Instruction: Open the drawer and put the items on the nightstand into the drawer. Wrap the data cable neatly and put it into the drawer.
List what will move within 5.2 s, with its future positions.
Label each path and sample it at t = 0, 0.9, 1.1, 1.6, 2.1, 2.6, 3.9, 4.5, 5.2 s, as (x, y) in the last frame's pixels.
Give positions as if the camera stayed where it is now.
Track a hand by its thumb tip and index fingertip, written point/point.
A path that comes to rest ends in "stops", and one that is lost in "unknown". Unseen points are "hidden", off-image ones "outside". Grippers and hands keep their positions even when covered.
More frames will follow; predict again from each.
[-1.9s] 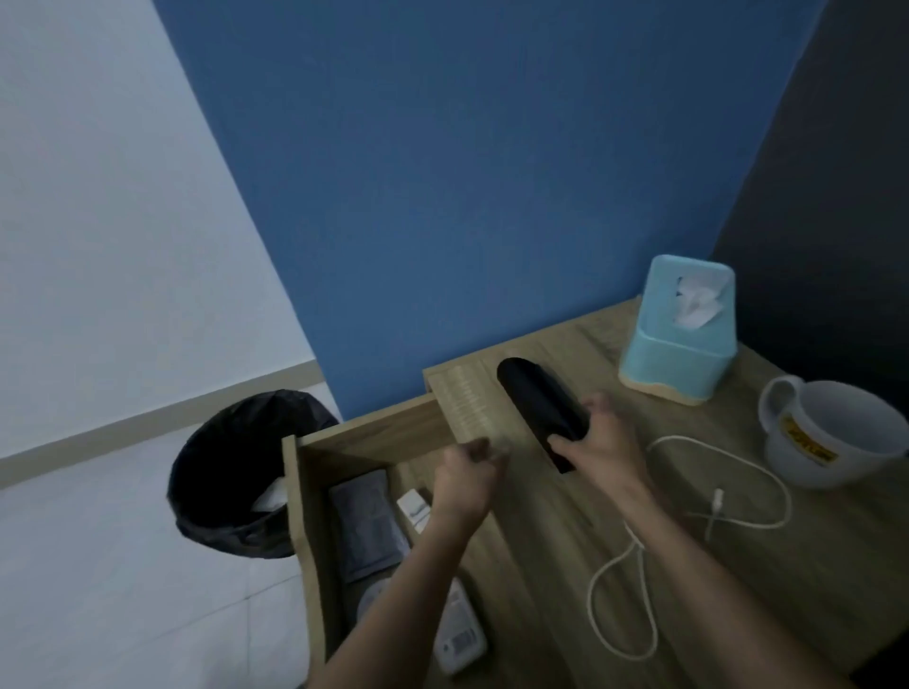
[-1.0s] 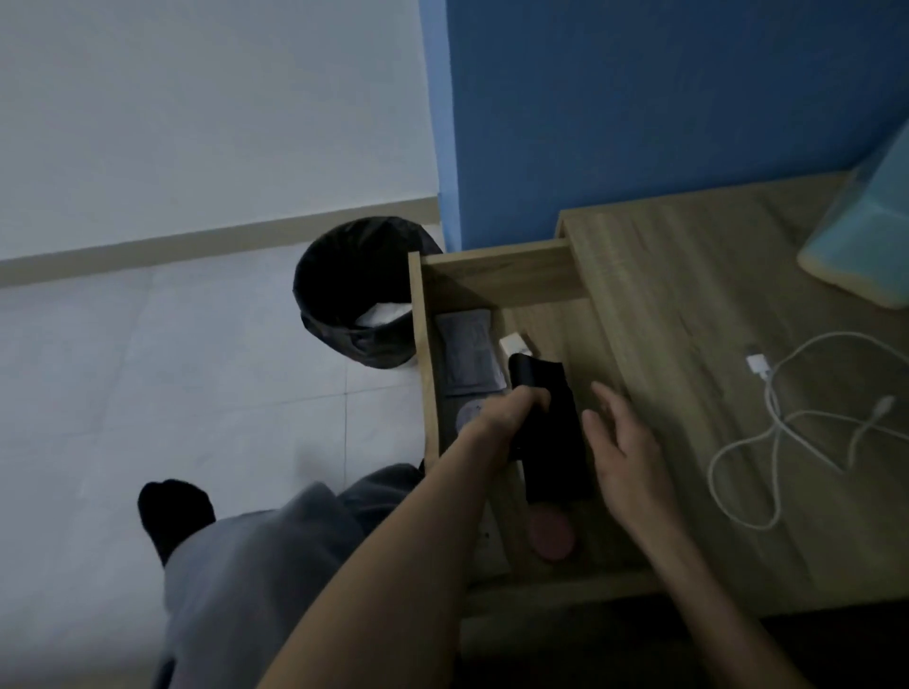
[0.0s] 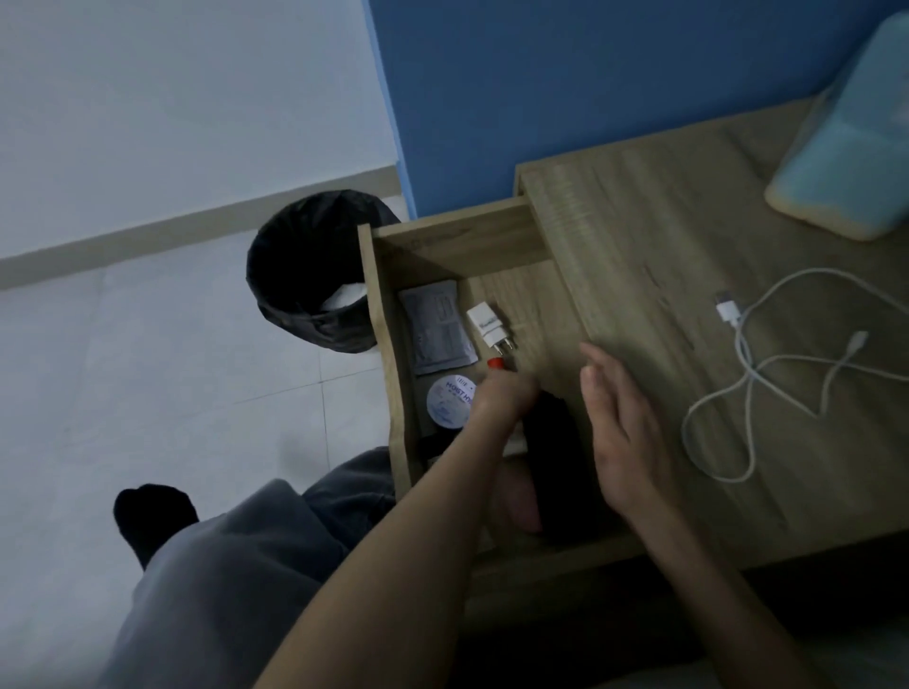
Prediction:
white USB data cable: (764, 368) (764, 368) (764, 368) (809, 374) hidden hidden hidden hidden hidden
left hand: (538, 370)/(515, 375) (635, 295)/(642, 287) (631, 306)/(645, 301) (720, 219)/(748, 196) unknown
right hand: (588, 367)/(580, 332) (769, 381)/(812, 347) (766, 389)/(795, 367) (905, 283)/outside unknown

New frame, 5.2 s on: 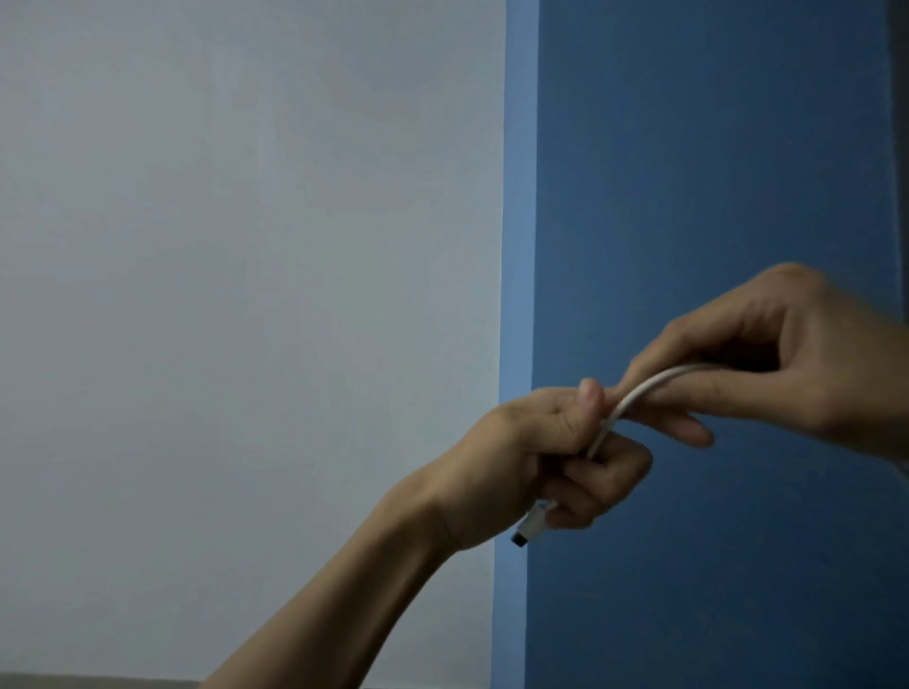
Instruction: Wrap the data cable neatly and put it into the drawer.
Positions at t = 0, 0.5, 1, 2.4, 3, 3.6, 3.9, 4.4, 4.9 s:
white USB data cable: (614, 412) (715, 388) (711, 395) (636, 400) (587, 360) (579, 371) (616, 374) (588, 368) (535, 383)
left hand: (634, 392)/(706, 452) (689, 380)/(701, 459) (658, 351)/(705, 379) (677, 403)/(729, 422) (618, 400)/(689, 335) (608, 368)/(647, 393) (642, 378)/(688, 418) (629, 370)/(694, 331) (569, 390)/(608, 371)
right hand: (657, 409)/(623, 417) (741, 361)/(684, 375) (626, 294)/(636, 335) (628, 336)/(645, 344) (585, 362)/(609, 393) (616, 384)/(626, 411) (627, 326)/(641, 340) (835, 341)/(884, 338) (587, 424)/(596, 455)

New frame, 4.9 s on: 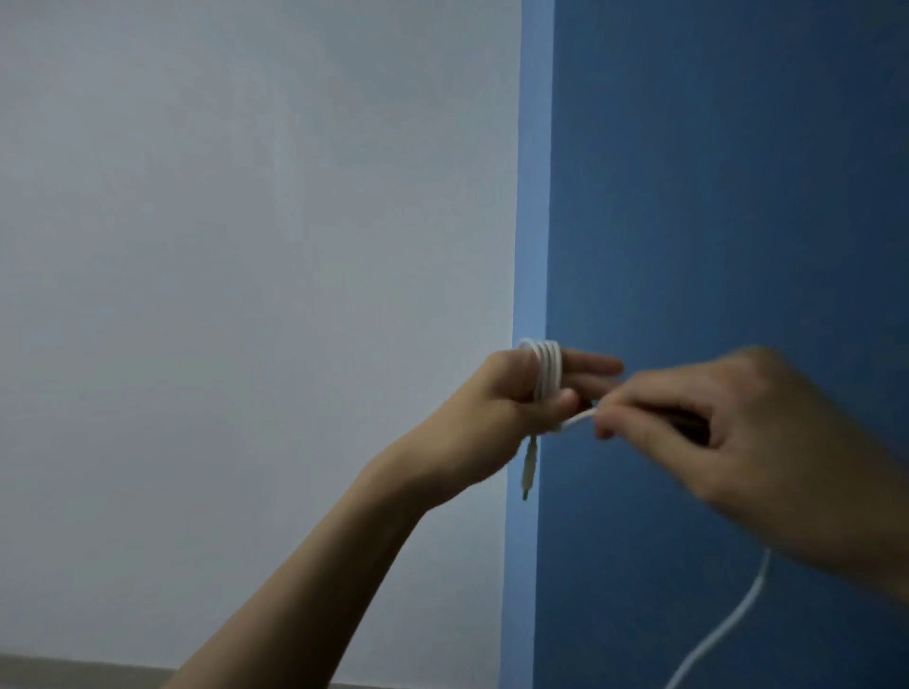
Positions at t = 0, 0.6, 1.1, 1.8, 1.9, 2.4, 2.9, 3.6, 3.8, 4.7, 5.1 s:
white USB data cable: (544, 384) (600, 396) (530, 362) (608, 372) (598, 362) (551, 331) (550, 358) (589, 393) (595, 416) (599, 393) (587, 395)
left hand: (580, 391)/(620, 373) (634, 398)/(695, 374) (556, 391)/(604, 342) (645, 401)/(712, 364) (629, 374)/(695, 329) (588, 340)/(644, 318) (594, 385)/(608, 376) (617, 415)/(610, 415) (628, 428)/(613, 418) (540, 355)/(564, 402) (543, 406)/(547, 419)
right hand: (596, 427)/(606, 459) (613, 341)/(607, 361) (589, 475)/(587, 511) (620, 321)/(619, 345) (601, 346)/(607, 377) (613, 413)/(603, 463) (649, 374)/(650, 403) (750, 381)/(591, 323) (663, 403)/(581, 415) (618, 348)/(631, 406) (612, 349)/(632, 403)

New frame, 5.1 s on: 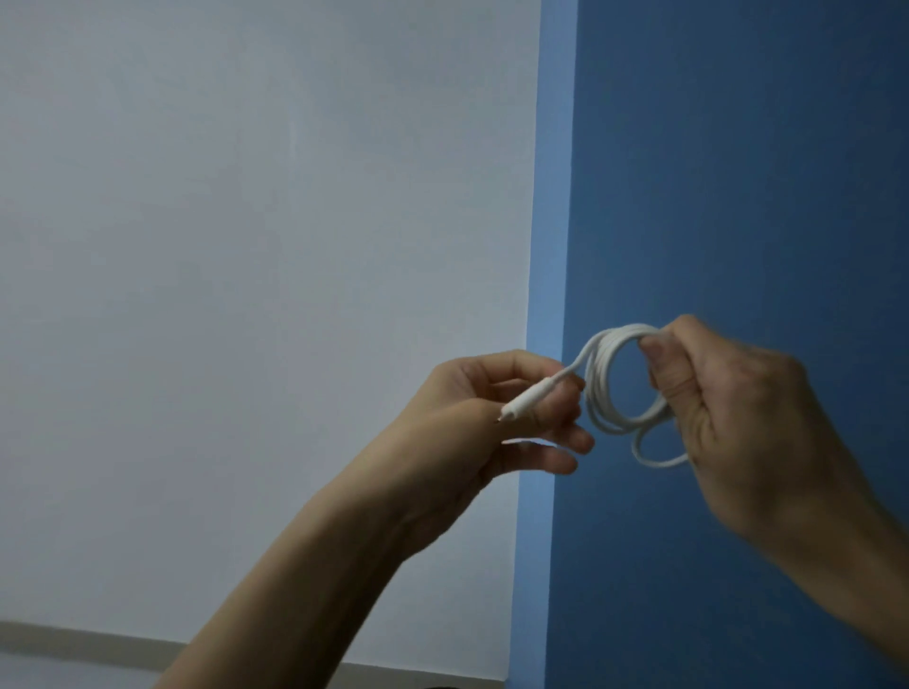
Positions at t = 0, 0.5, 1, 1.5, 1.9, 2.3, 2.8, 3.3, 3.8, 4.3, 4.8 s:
white USB data cable: (625, 381) (613, 381) (604, 385) (592, 382) (604, 375) (614, 403) (569, 417) (603, 402) (600, 381) (618, 366) (658, 377)
left hand: (578, 391)/(584, 405) (577, 370)/(600, 367) (595, 386)/(556, 374) (542, 369)/(562, 330) (604, 381)/(595, 393) (593, 420)/(538, 439) (566, 376)/(583, 394) (594, 355)/(625, 376) (583, 329)/(610, 357) (602, 331)/(625, 349) (625, 329)/(666, 331)
right hand: (653, 333)/(670, 390) (642, 336)/(658, 392) (604, 339)/(647, 410) (593, 381)/(603, 428) (599, 358)/(625, 400) (628, 377)/(640, 410) (699, 386)/(684, 425) (810, 284)/(730, 343) (669, 406)/(702, 408) (594, 408)/(628, 414) (602, 366)/(586, 346)

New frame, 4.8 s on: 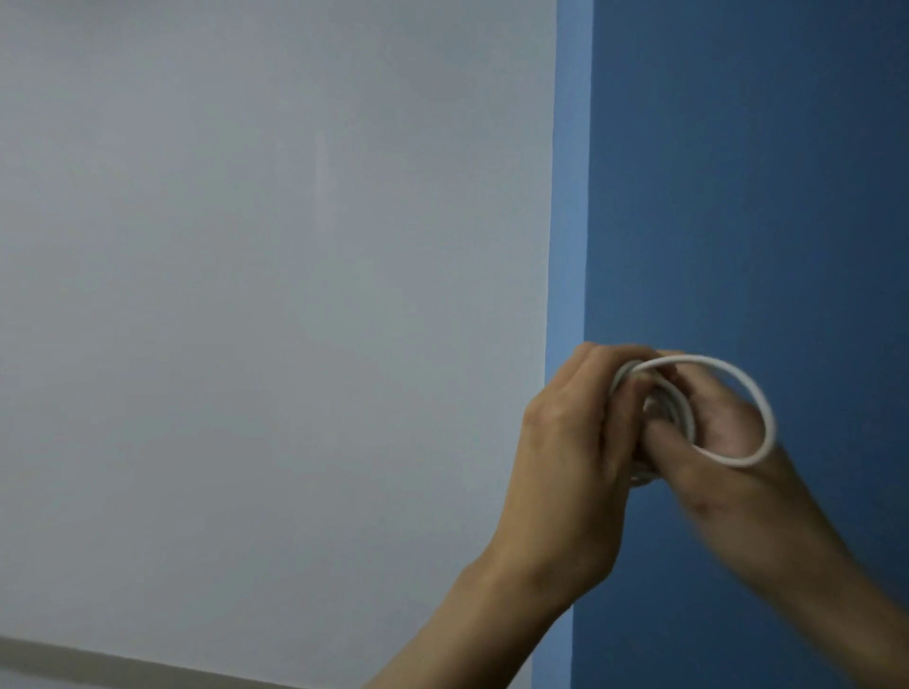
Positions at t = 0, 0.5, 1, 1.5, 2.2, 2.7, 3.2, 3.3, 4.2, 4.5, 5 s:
white USB data cable: (668, 415) (639, 426) (617, 452) (605, 403) (655, 393) (678, 407) (684, 418) (681, 419) (624, 450) (603, 441) (629, 456)
left hand: (635, 368)/(675, 370) (612, 372)/(671, 354) (611, 414)/(650, 422) (608, 363)/(631, 371) (646, 358)/(662, 375) (657, 377)/(686, 395) (668, 386)/(685, 399) (656, 375)/(683, 398) (599, 401)/(632, 405) (605, 398)/(645, 393) (647, 409)/(641, 400)
right hand: (613, 404)/(598, 383) (774, 398)/(694, 398) (780, 354)/(773, 366) (843, 385)/(749, 412) (702, 419)/(673, 371) (634, 398)/(682, 363) (632, 431)/(697, 365) (701, 460)/(658, 382) (749, 404)/(720, 409) (704, 475)/(679, 487) (821, 429)/(762, 405)

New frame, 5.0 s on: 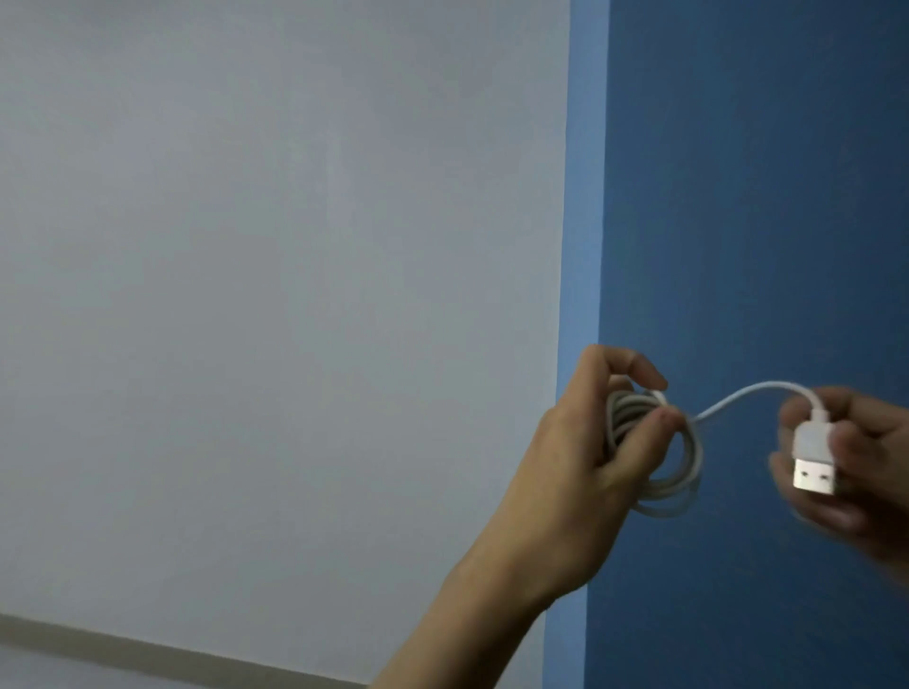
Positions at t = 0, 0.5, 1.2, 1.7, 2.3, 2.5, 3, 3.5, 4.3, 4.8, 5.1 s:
white USB data cable: (655, 448) (676, 439) (631, 436) (657, 460) (665, 452) (670, 474) (674, 443) (657, 462) (672, 453) (666, 440) (664, 444)
left hand: (677, 400)/(671, 391) (672, 386)/(672, 382) (619, 382)/(622, 374) (652, 403)/(656, 395) (612, 467)/(628, 471) (577, 451)/(600, 452) (580, 451)/(628, 450) (658, 462)/(668, 424) (650, 474)/(670, 462) (651, 453)/(639, 469) (648, 449)/(639, 474)
right hand: (854, 422)/(792, 398) (691, 466)/(694, 461) (697, 482)/(642, 454) (698, 484)/(666, 460) (741, 437)/(679, 454) (750, 456)/(687, 467) (714, 410)/(689, 437) (726, 423)/(665, 443) (731, 418)/(686, 423) (767, 465)/(711, 421) (849, 469)/(761, 451)

